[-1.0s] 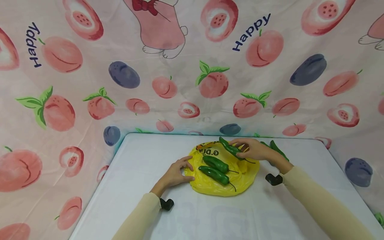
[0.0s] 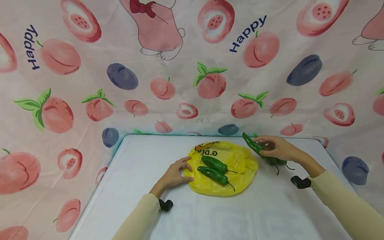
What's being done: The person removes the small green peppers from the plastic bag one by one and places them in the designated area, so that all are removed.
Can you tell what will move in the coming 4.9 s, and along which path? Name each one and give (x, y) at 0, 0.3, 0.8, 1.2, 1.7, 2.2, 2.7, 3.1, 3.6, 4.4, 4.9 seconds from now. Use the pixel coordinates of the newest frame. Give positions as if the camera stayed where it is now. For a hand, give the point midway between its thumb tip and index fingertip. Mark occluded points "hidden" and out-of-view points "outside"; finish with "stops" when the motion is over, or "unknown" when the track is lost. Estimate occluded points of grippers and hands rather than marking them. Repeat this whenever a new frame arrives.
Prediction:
small green pepper: (255, 146) (263, 146) (275, 145) (281, 146) (286, 147) (288, 146) (288, 147) (288, 149) (287, 150) stops
right hand: (257, 148) (266, 147) (278, 147) (285, 148) (290, 148) (291, 148) (291, 149) (289, 151) (288, 153) stops

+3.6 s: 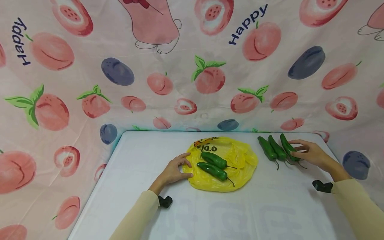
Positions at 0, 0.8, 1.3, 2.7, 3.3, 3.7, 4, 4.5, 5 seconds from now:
small green pepper: (288, 148) (287, 148) (287, 148) (285, 155) stops
right hand: (289, 148) (287, 149) (286, 149) (290, 149) (287, 142) (278, 140) (272, 140) (262, 139) (250, 139)

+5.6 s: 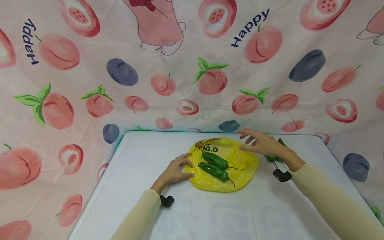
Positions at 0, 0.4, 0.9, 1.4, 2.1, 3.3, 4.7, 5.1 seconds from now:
small green pepper: (215, 161) (215, 161) (215, 161) (215, 161) (214, 159) (214, 159) (217, 154) (222, 154)
right hand: (238, 141) (231, 142) (222, 145) (216, 149) (213, 156) (213, 160) (216, 155) (221, 155)

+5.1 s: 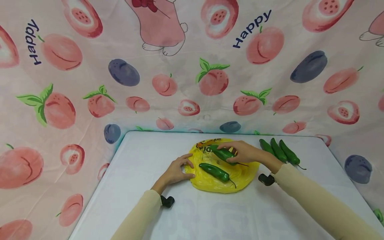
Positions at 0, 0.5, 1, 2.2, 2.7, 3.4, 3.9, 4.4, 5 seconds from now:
small green pepper: (223, 155) (235, 156) (249, 158) (278, 173) (280, 178) (280, 181) stops
right hand: (222, 155) (234, 157) (249, 159) (276, 169) (278, 173) (277, 178) stops

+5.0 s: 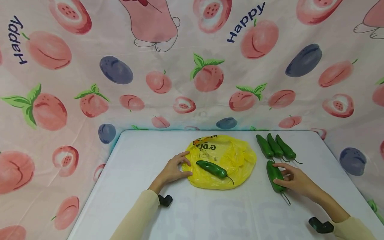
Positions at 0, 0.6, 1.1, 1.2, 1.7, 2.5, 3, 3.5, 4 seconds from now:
right hand: (273, 173) (273, 173) (276, 172) (276, 171) (276, 163) (262, 151) (251, 149) (235, 148) (224, 150)

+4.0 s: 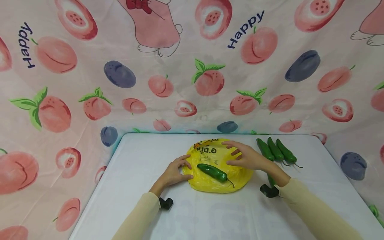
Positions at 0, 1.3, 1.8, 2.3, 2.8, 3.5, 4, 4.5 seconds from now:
small green pepper: (213, 172) (213, 172) (212, 171) (212, 172) (212, 172) (213, 171) (214, 166) (220, 164)
right hand: (225, 153) (209, 167) (209, 170) (211, 173) (211, 173) (212, 171) (212, 166) (218, 164)

